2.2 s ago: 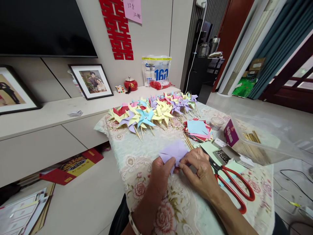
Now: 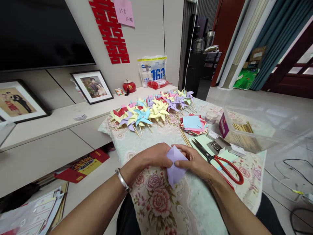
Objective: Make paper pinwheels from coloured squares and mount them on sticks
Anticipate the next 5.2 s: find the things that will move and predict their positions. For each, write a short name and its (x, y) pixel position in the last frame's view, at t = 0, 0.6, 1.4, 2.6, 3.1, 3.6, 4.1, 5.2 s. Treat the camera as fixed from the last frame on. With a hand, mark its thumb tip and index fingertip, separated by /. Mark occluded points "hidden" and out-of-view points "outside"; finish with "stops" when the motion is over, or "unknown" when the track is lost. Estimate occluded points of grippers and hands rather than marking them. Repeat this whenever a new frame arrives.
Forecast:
purple paper pinwheel: (176, 164) (176, 164) (180, 151) (169, 145) (171, 145) (173, 146) (173, 146) (176, 154)
left hand: (170, 165)/(169, 164) (171, 163)/(174, 163) (184, 151)/(180, 149) (170, 147)/(166, 150) (173, 148)/(170, 151) (174, 150)/(173, 151) (176, 151)/(174, 151) (174, 155)/(174, 156)
right hand: (177, 164)/(170, 147) (177, 164)/(170, 146) (181, 151)/(180, 137) (174, 158)/(171, 161) (176, 154)/(176, 160) (178, 152)/(180, 158) (178, 153)/(180, 158) (185, 143)/(185, 135)

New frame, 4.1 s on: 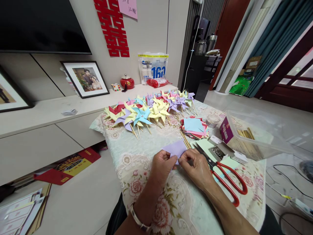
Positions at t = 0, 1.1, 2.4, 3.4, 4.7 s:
purple paper pinwheel: (175, 151) (179, 161) (182, 173) (181, 162) (179, 159)
left hand: (178, 157)/(176, 157) (177, 161)/(176, 162) (173, 172)/(174, 169) (183, 159)/(179, 162) (178, 157)/(176, 159)
right hand: (180, 158)/(182, 165) (190, 149)/(188, 139) (183, 172)/(174, 147) (184, 160)/(182, 142) (189, 151)/(190, 139)

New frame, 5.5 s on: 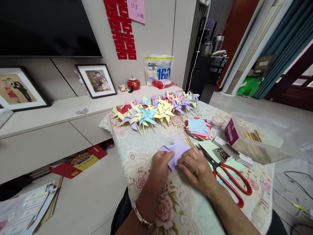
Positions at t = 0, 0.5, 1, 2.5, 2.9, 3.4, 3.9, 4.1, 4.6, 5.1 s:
purple paper pinwheel: (176, 151) (178, 154) (179, 155) (182, 161) (180, 170) (184, 170) (184, 170) (185, 169) (187, 159) (183, 157)
left hand: (177, 152)/(175, 155) (179, 155)/(179, 156) (181, 157)/(180, 157) (181, 161)/(179, 164) (175, 169)/(175, 170) (179, 170)/(177, 170) (179, 170)/(178, 168) (180, 169)/(177, 166) (191, 160)/(192, 158) (186, 157)/(185, 153)
right hand: (181, 163)/(179, 167) (184, 159)/(185, 164) (185, 160)/(186, 165) (195, 149)/(194, 140) (183, 170)/(178, 146) (184, 171)/(178, 148) (186, 173)/(177, 148) (187, 170)/(179, 147) (190, 160)/(187, 140) (188, 157)/(187, 140)

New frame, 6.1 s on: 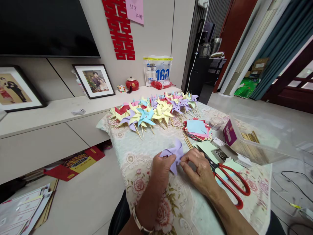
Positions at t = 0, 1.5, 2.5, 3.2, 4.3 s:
right hand: (183, 161)/(183, 167) (184, 161)/(185, 167) (227, 155)/(224, 158) (222, 152)/(219, 155) (219, 152)/(218, 155)

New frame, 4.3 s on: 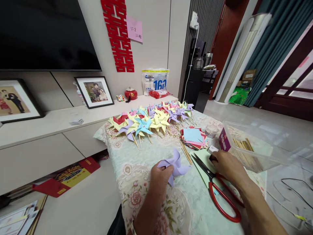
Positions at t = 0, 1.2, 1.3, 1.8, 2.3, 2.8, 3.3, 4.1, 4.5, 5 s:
purple paper pinwheel: (174, 166) (173, 167) (173, 165) (179, 170) (178, 169) (178, 168) (175, 164) stops
left hand: (175, 166)/(174, 167) (174, 166)/(174, 165) (173, 164)/(173, 165) (180, 169)/(182, 163) (179, 168)/(181, 162) (179, 166)/(179, 161) (176, 165)/(174, 165) (180, 168)/(177, 169) stops
right hand: (216, 161)/(215, 163) (218, 160)/(217, 164) (214, 159)/(214, 164) (190, 164)/(191, 172) (186, 163)/(186, 168) (185, 163)/(188, 169) (181, 172)/(182, 175) (180, 169)/(180, 171) stops

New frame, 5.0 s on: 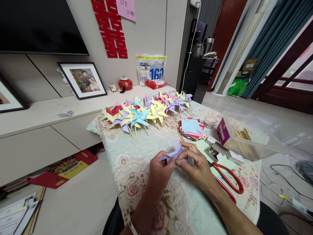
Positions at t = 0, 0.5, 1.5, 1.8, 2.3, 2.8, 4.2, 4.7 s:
left hand: (175, 159)/(173, 161) (174, 159)/(172, 160) (175, 159)/(172, 161) (176, 159)/(171, 161) (175, 160)/(171, 161) (177, 160)/(172, 162) (178, 155)/(178, 157) (177, 157)/(179, 156)
right hand: (176, 160)/(177, 163) (176, 159)/(182, 137) (176, 159)/(177, 144) (176, 159)/(176, 145) (176, 159)/(176, 146) (177, 159)/(176, 147) (230, 120)/(233, 123) (224, 120)/(223, 121)

